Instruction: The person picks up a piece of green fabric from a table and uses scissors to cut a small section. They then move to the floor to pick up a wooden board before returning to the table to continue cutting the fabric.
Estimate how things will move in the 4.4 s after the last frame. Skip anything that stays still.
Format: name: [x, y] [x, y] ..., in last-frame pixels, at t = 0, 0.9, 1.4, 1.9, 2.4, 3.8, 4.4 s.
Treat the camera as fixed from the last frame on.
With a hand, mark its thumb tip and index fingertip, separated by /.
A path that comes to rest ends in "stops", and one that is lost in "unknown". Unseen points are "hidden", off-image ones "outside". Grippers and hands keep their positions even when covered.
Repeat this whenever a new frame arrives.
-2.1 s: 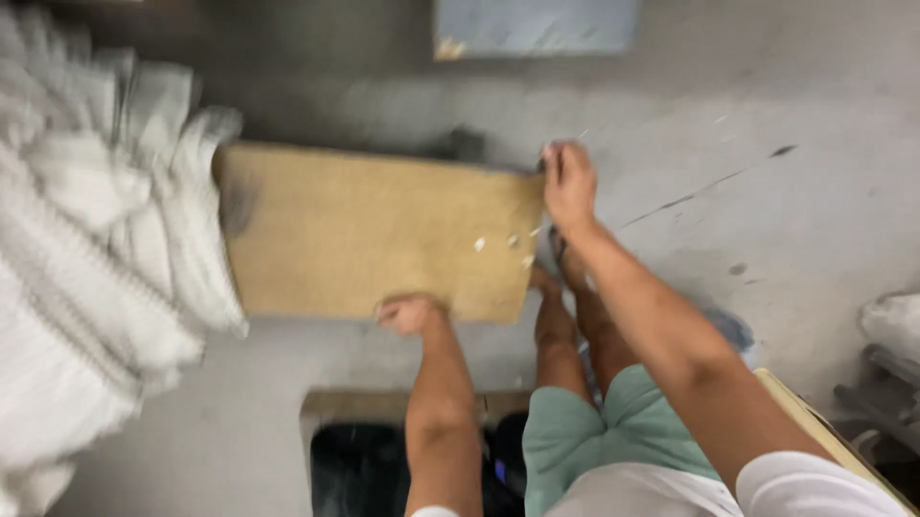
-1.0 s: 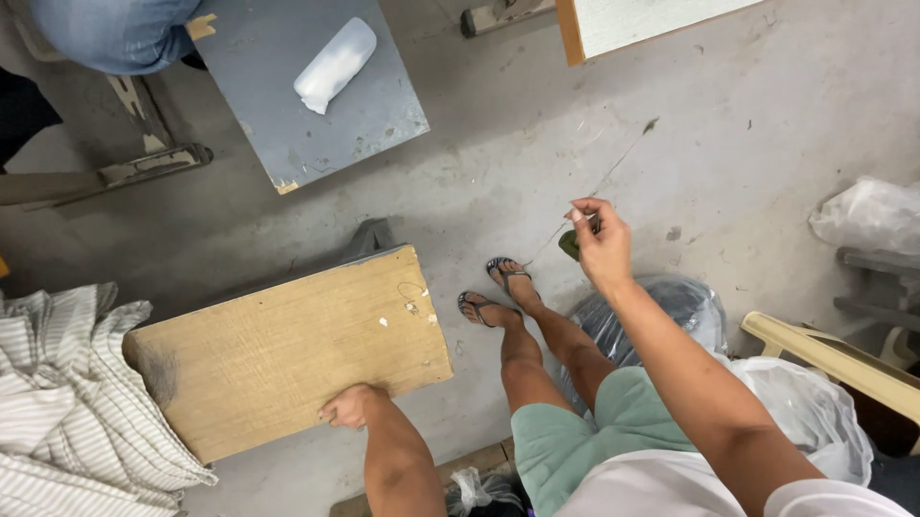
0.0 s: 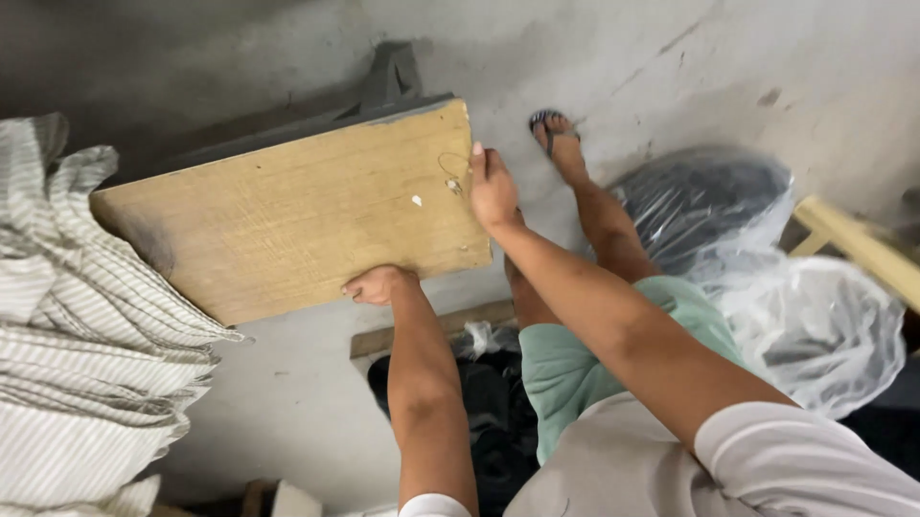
wooden bench with tan board top: [302, 215] [358, 199] [349, 200] [333, 205] [331, 199] hidden hidden
small olive green fabric piece: [544, 184] [498, 192] [490, 191] [488, 180] [517, 198] outside hidden
left hand: [345, 292]/[359, 286] [374, 289]/[371, 290] [364, 282]/[361, 283] [341, 267]/[348, 272] [373, 248]/[339, 268] outside unknown
right hand: [483, 144]/[478, 158] [454, 153]/[460, 156] [443, 154]/[450, 155] [449, 149]/[455, 152] [548, 161]/[539, 154] outside unknown

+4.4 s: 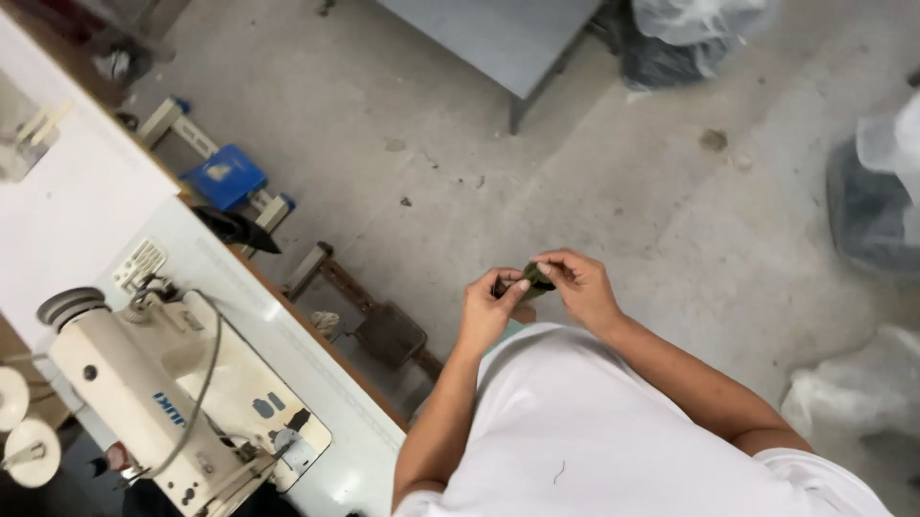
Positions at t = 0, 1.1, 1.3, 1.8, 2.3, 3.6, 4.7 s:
small olive green fabric piece: [533, 281] outside outside outside outside outside outside
blue thread snips: [500, 287] outside outside outside outside outside outside
left hand: [527, 280]/[523, 273] outside outside outside outside outside outside
right hand: [544, 262]/[535, 257] outside outside outside outside outside outside

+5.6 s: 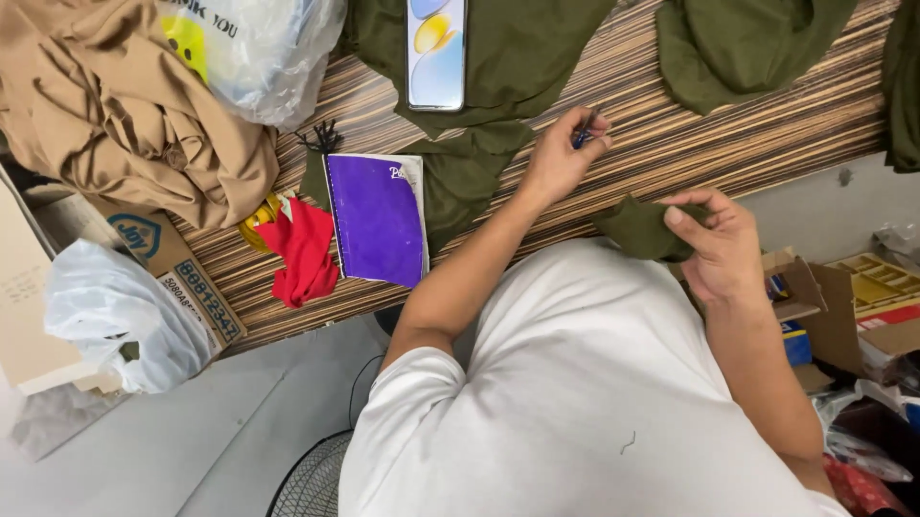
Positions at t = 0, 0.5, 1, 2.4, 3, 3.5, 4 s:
small olive green fabric piece: [647, 228] [657, 214] [682, 226] [800, 232] [838, 225] [772, 202] [800, 236]
blue thread snips: [584, 131] [615, 157] [657, 192] [812, 206] [889, 221] [853, 198] [867, 240]
left hand: [606, 138]/[604, 127] [636, 167]/[647, 152] [680, 190]/[680, 189] [776, 188]/[758, 198] [829, 211]/[800, 230] [788, 173]/[765, 214] [797, 219]/[776, 238]
right hand: [670, 211]/[673, 202] [691, 192]/[689, 189] [717, 195]/[709, 188] [826, 201]/[820, 194] [771, 234]/[793, 189] [738, 223]/[739, 198] [771, 250]/[770, 233]

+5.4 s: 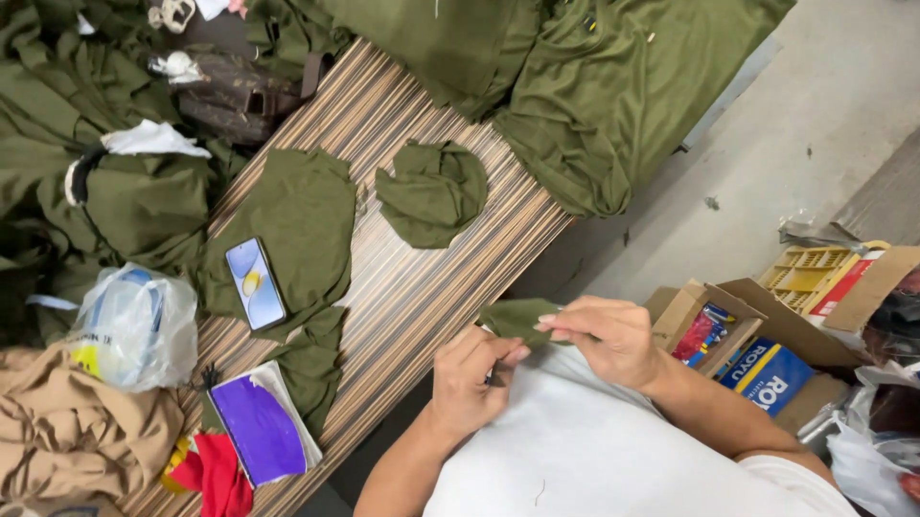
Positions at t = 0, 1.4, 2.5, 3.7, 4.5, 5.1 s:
small olive green fabric piece: [517, 320] [464, 324] [461, 332] [447, 337] [456, 348] [495, 322]
blue thread snips: [489, 366] hidden [397, 346] [408, 328] [408, 350] [474, 327]
left hand: [520, 349]/[518, 346] [485, 347]/[448, 304] [422, 340]/[407, 309] [410, 328]/[427, 328] [430, 334]/[422, 326] [483, 337]/[469, 303]
right hand: [543, 330]/[535, 323] [495, 290]/[466, 295] [462, 314]/[457, 305] [453, 318]/[451, 310] [459, 327]/[456, 317] [498, 295]/[489, 301]

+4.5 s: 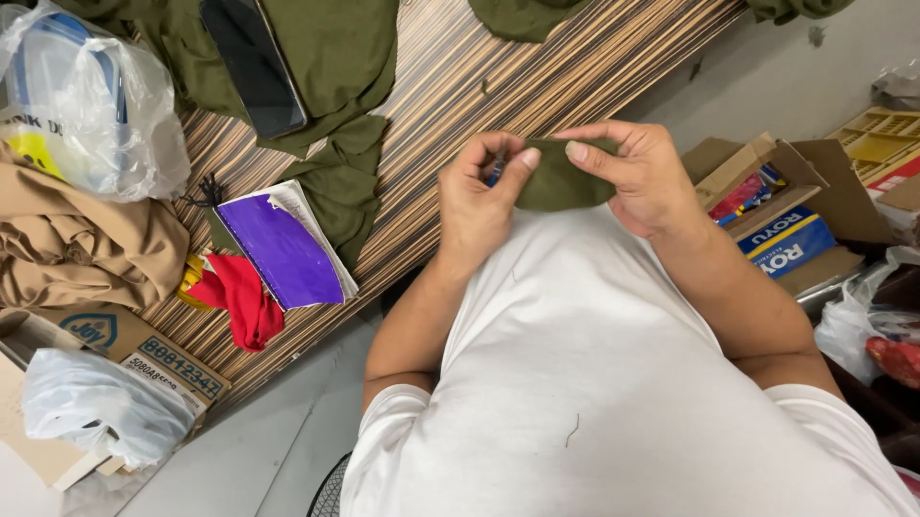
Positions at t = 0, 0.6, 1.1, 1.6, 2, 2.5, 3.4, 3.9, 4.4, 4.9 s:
small olive green fabric piece: [561, 175] [633, 144] [664, 126] [679, 112] [664, 113] [674, 124] [619, 177] [595, 186] [591, 179] [585, 190]
blue thread snips: [496, 171] [611, 149] [642, 129] [657, 115] [653, 104] [640, 101] [561, 150] [542, 152] [506, 143] [530, 143]
left hand: [532, 152]/[519, 139] [620, 164]/[613, 111] [652, 138]/[642, 86] [668, 126]/[659, 73] [665, 115]/[655, 64] [666, 108]/[647, 57] [595, 142]/[584, 95] [561, 150]/[561, 116] [538, 135]/[531, 104] [557, 132]/[561, 145]
right hand: [569, 146]/[562, 131] [640, 104]/[620, 112] [677, 79]/[650, 93] [693, 69]/[668, 86] [672, 77]/[657, 93] [660, 88]/[645, 89] [599, 148]/[603, 150] [593, 145]/[592, 144] [601, 133]/[601, 136] [570, 164]/[577, 156]

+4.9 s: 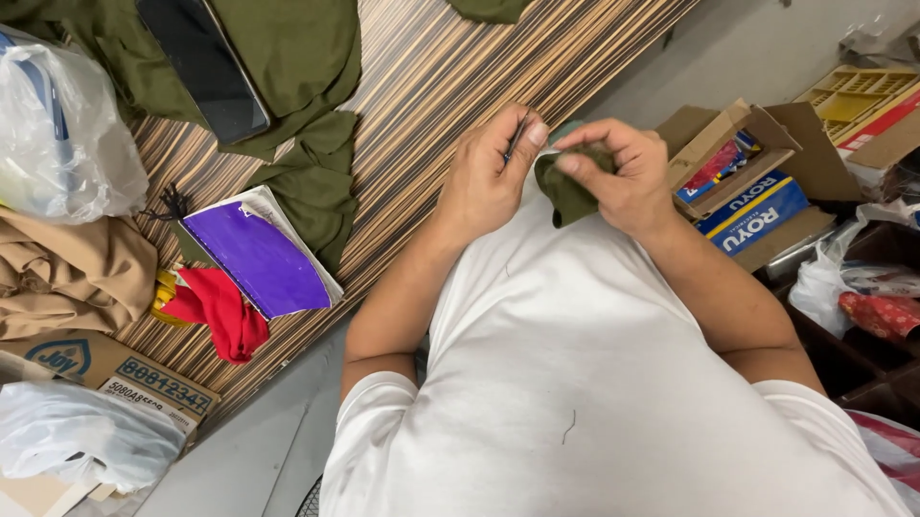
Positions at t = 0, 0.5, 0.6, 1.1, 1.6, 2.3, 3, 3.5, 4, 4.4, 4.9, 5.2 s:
small olive green fabric piece: [572, 184] [568, 185] [568, 184] [567, 187] [570, 185] [560, 184] [560, 190] [559, 188] [602, 157] [631, 128] [643, 73] [633, 80]
blue thread snips: [515, 141] [396, 87] [424, 82] [526, 145] [501, 131] [515, 139] [503, 159] [502, 164] [548, 196] [545, 145] [590, 122] [566, 93]
left hand: [543, 128]/[546, 141] [439, 69]/[422, 41] [460, 75]/[445, 34] [560, 148]/[551, 146] [540, 124]/[537, 130] [546, 140]/[536, 148] [554, 167]/[546, 186] [537, 160]/[542, 184] [582, 192]/[570, 205] [601, 130]/[587, 100] [633, 113]/[624, 122] [617, 68]/[607, 60]
right hand: [556, 158]/[563, 149] [546, 164]/[549, 159] [545, 165]/[549, 159] [543, 165]/[558, 166] [579, 144]/[563, 152] [563, 146]/[556, 166] [552, 181]/[560, 176] [560, 199]/[563, 187] [598, 191]/[588, 176] [640, 122]/[637, 106] [662, 71]/[660, 63] [615, 93]/[613, 66]

